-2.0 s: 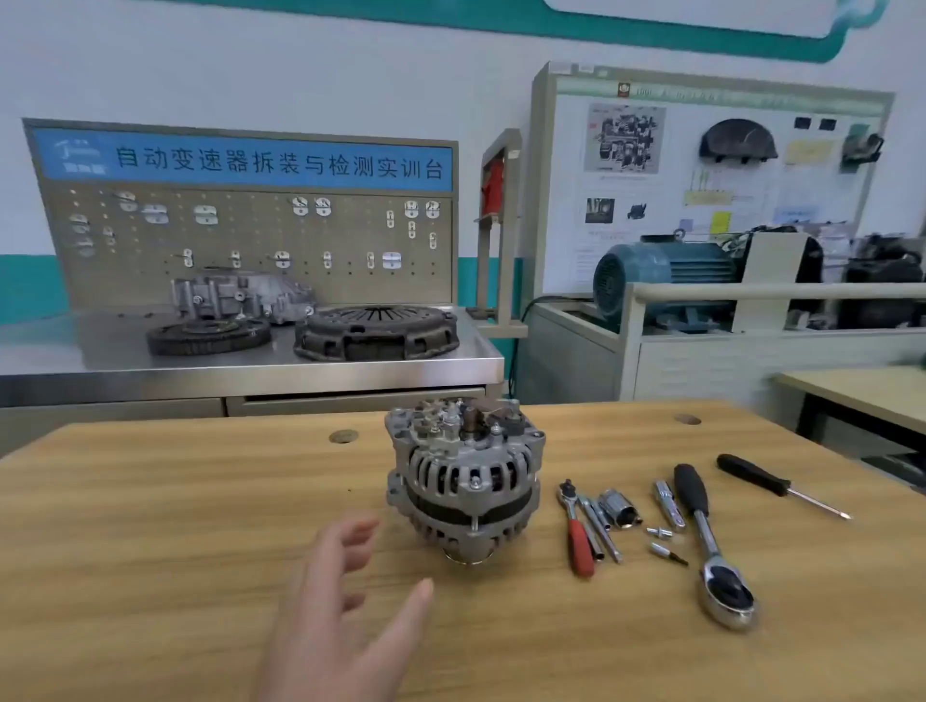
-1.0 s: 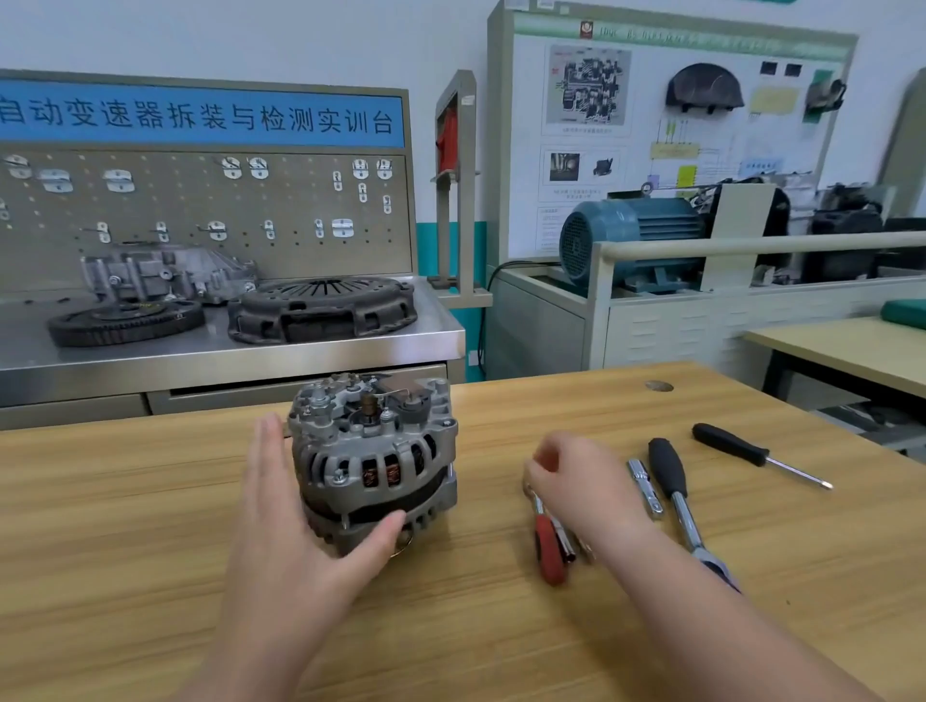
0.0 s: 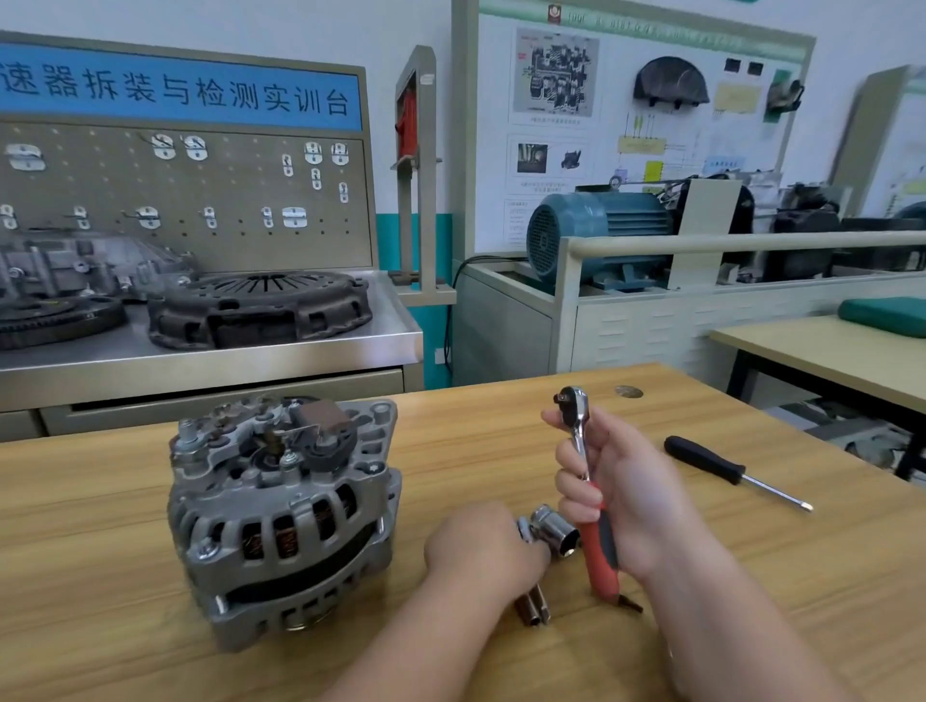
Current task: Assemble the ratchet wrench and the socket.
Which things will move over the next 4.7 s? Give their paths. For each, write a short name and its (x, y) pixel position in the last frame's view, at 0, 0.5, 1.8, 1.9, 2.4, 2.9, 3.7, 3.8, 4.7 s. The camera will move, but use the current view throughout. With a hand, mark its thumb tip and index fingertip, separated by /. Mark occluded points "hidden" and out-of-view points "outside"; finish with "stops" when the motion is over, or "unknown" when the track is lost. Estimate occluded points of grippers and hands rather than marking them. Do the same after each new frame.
red-handled ratchet wrench: (590, 499) (599, 486) (567, 451) (566, 450) (569, 455) (566, 462) (555, 480) (556, 479) (677, 505)
chrome extension bar: (537, 596) (537, 566) (522, 438) (520, 438) (511, 434) (520, 444) (509, 447) (509, 446) (637, 385)
longer chrome deep socket: (527, 609) (527, 609) (527, 609) (527, 609) (527, 609) (527, 609) (527, 609) (527, 609) (513, 624)
left hand: (537, 537)/(508, 559) (549, 573)/(520, 570) (506, 476)/(537, 448) (501, 475)/(527, 449) (482, 477)/(518, 423) (487, 489)/(525, 436) (481, 492)/(518, 436) (481, 484)/(519, 431) (545, 588)/(501, 577)
right hand: (574, 404)/(534, 415) (582, 394)/(534, 405) (583, 402)/(536, 388) (574, 405)/(533, 396) (580, 406)/(539, 397) (579, 406)/(541, 400) (567, 425)/(526, 429) (568, 423)/(527, 428) (686, 385)/(697, 407)

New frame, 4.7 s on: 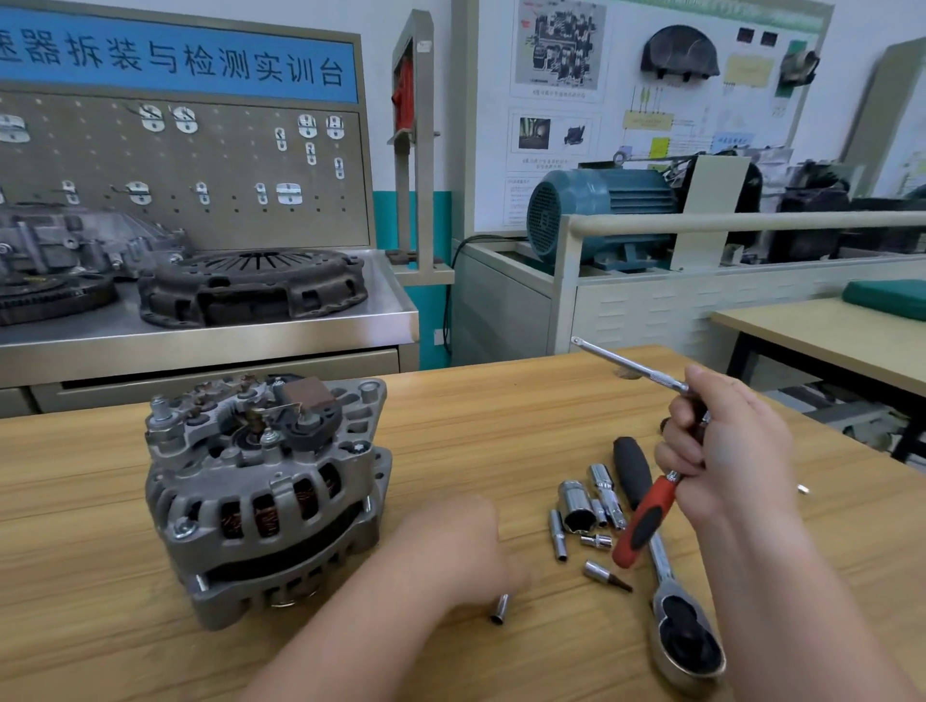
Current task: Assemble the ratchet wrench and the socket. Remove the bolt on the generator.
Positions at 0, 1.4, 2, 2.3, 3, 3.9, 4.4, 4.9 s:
red-handled ratchet wrench: (666, 489) (669, 487) (665, 488) (671, 483) (665, 496) (513, 260) (476, 242) (507, 237)
chrome extension bar: (631, 365) (629, 366) (584, 386) (591, 380) (583, 402) (442, 353) (415, 347) (436, 333)
shorter chrome deep socket: (557, 534) (565, 529) (514, 391) (502, 388) (508, 393) (368, 417) (340, 419) (344, 411)
longer chrome deep socket: (501, 605) (505, 562) stops
left hand: (533, 570)/(490, 558) (575, 537)/(578, 474) (497, 403)/(508, 381) (485, 394)/(503, 375) (494, 380)/(527, 385) (223, 349)/(242, 338) (193, 333)/(229, 366) (189, 335)/(221, 374)
right hand: (683, 366)/(694, 389) (679, 367)/(696, 394) (635, 372)/(652, 394) (647, 367)/(669, 397) (623, 384)/(679, 423) (466, 285)/(466, 278) (435, 274)/(430, 267) (449, 230)/(427, 262)

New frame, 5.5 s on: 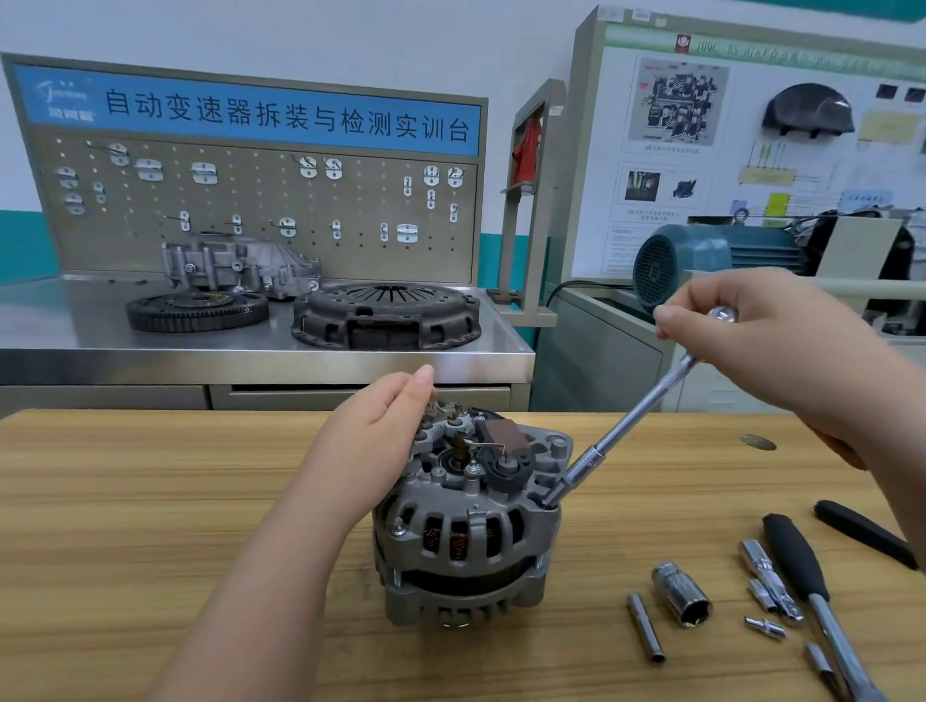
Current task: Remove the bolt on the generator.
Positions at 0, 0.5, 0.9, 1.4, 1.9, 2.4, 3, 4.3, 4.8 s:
grey metal alternator (generator): (466, 515) (465, 516) (466, 516) (466, 515) (468, 517) (469, 517) (499, 529) stops
red-handled ratchet wrench: (726, 317) (648, 286) (684, 294) (736, 306) (672, 273) (633, 287) hidden (665, 298) (775, 342)
chrome extension bar: (647, 401) (605, 395) (563, 392) (547, 402) (526, 399) (531, 392) (509, 358) (538, 359) (589, 386)
shorter chrome deep socket: (574, 476) (559, 482) (545, 481) (539, 487) (525, 490) (521, 496) hidden (515, 510) (537, 470)
left hand: (420, 365)/(444, 400) (410, 361)/(444, 395) (402, 361)/(445, 401) (400, 361)/(446, 409) (401, 358)/(448, 405) (411, 358)/(449, 400) (524, 384)/(536, 413) (556, 355)/(565, 411) (427, 367)/(456, 350)
right hand: (649, 306)/(662, 346) (601, 308)/(588, 308) (558, 285)/(558, 293) (533, 283)/(537, 263) (464, 279)/(519, 298) (500, 306)/(530, 305) (479, 262)/(498, 283) (563, 292)/(520, 265) (643, 269)/(652, 269)

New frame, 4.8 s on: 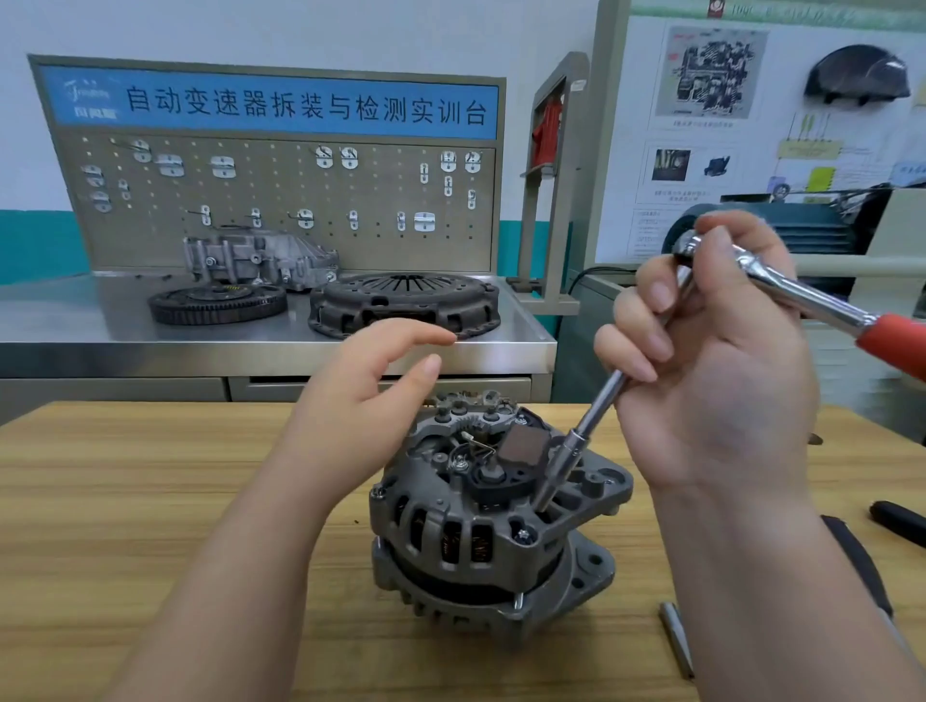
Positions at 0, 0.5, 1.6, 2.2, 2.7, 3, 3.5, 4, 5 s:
grey metal alternator (generator): (485, 518) (480, 522) (484, 521) (487, 521) (511, 560) stops
red-handled ratchet wrench: (854, 321) (797, 319) (722, 271) (675, 259) (695, 271) (695, 314) (714, 267) (655, 260) (721, 263)
chrome extension bar: (619, 376) (578, 397) (542, 400) (549, 401) (546, 361) (549, 375) (544, 363) (545, 367) (537, 367)
shorter chrome deep socket: (558, 472) (534, 501) (530, 500) (536, 501) (523, 527) (539, 529) (527, 517) stops
left hand: (437, 357)/(468, 338) (424, 388)/(462, 384) (410, 400)/(436, 381) (414, 398)/(439, 379) (575, 438)/(582, 449) (570, 438)/(580, 451) (564, 440)/(566, 453) (554, 436)/(566, 465) (558, 423)/(572, 451)
right hand: (684, 239)/(696, 237) (622, 250)/(629, 252) (619, 204)/(523, 247) (615, 214)/(529, 238) (617, 216)/(521, 243) (551, 236)/(510, 228) (607, 221)/(544, 235) (613, 235)/(527, 241) (595, 227)/(534, 172)

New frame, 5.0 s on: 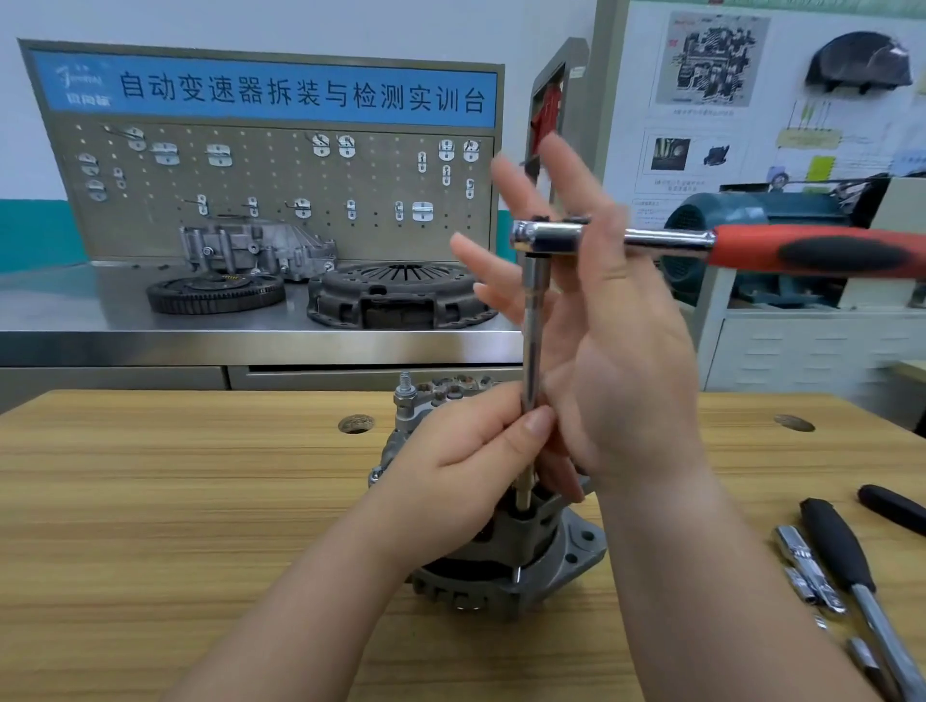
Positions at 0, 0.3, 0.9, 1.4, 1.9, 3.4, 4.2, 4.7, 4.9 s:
red-handled ratchet wrench: (709, 243) (720, 275) (671, 301) (698, 290) (731, 286) (717, 240) (719, 236) (728, 237) (689, 229)
chrome extension bar: (531, 347) (539, 347) (552, 351) (544, 345) (551, 342) (539, 349) stops
shorter chrome deep socket: (524, 491) (528, 497) (531, 497) (534, 492) (542, 485) (530, 495) stops
left hand: (551, 402)/(566, 431) (559, 417)/(560, 447) (563, 416)/(570, 442) (563, 418)/(565, 457) (564, 419)/(569, 450) (556, 414)/(564, 446) (559, 407)/(572, 435) (557, 411)/(571, 439) (555, 417)/(562, 441)
right hand: (587, 208)/(528, 155) (555, 213)/(547, 137) (569, 208)/(538, 136) (578, 223)/(552, 129) (596, 220)/(566, 131) (602, 214)/(561, 154) (595, 206)/(546, 158) (599, 206)/(558, 153) (598, 211)/(530, 175)

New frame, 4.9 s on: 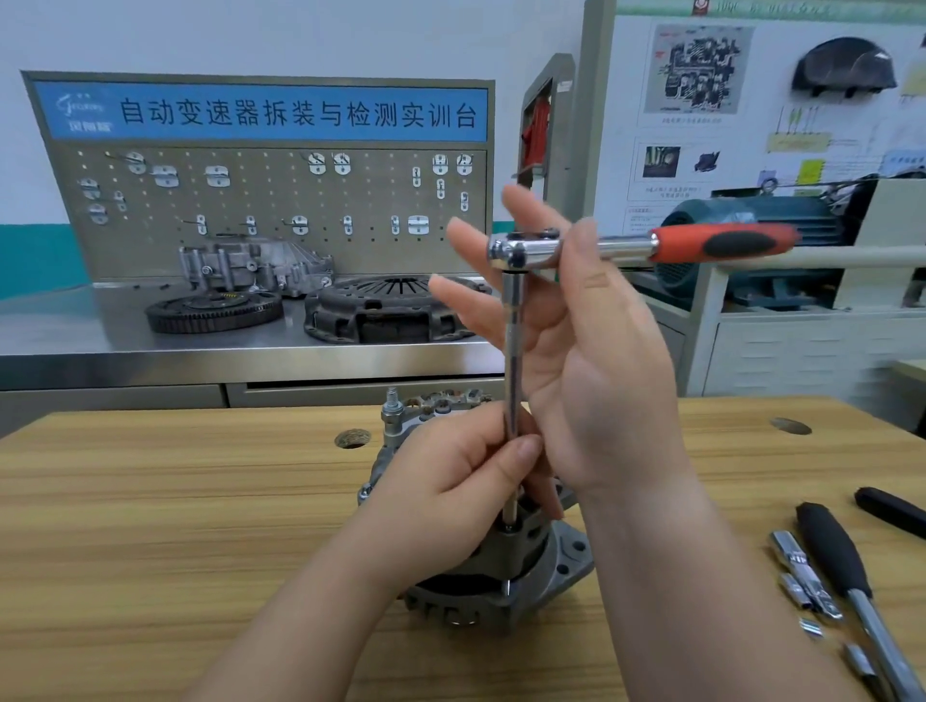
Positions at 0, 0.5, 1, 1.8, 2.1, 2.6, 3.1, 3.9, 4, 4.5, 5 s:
red-handled ratchet wrench: (651, 246) (633, 244) (624, 246) (633, 283) (665, 253) (645, 251) (662, 258) (623, 280) (673, 253) (686, 253) (676, 250)
left hand: (534, 430)/(545, 453) (532, 430)/(554, 450) (533, 434)/(550, 460) (540, 437)/(555, 451) (532, 438)/(553, 464) (533, 440)/(555, 468) (537, 437)/(556, 469) (536, 436)/(551, 450) (543, 438)/(553, 455) (542, 438)/(549, 445) (536, 431)/(550, 445)
right hand: (564, 231)/(499, 198) (555, 231)/(486, 202) (566, 234)/(495, 205) (443, 293)/(468, 216) (538, 235)/(513, 187) (558, 229)/(505, 188) (589, 228)/(514, 191) (506, 244)/(479, 252) (547, 235)/(516, 176) (554, 227)/(523, 180) (549, 224)/(517, 165)

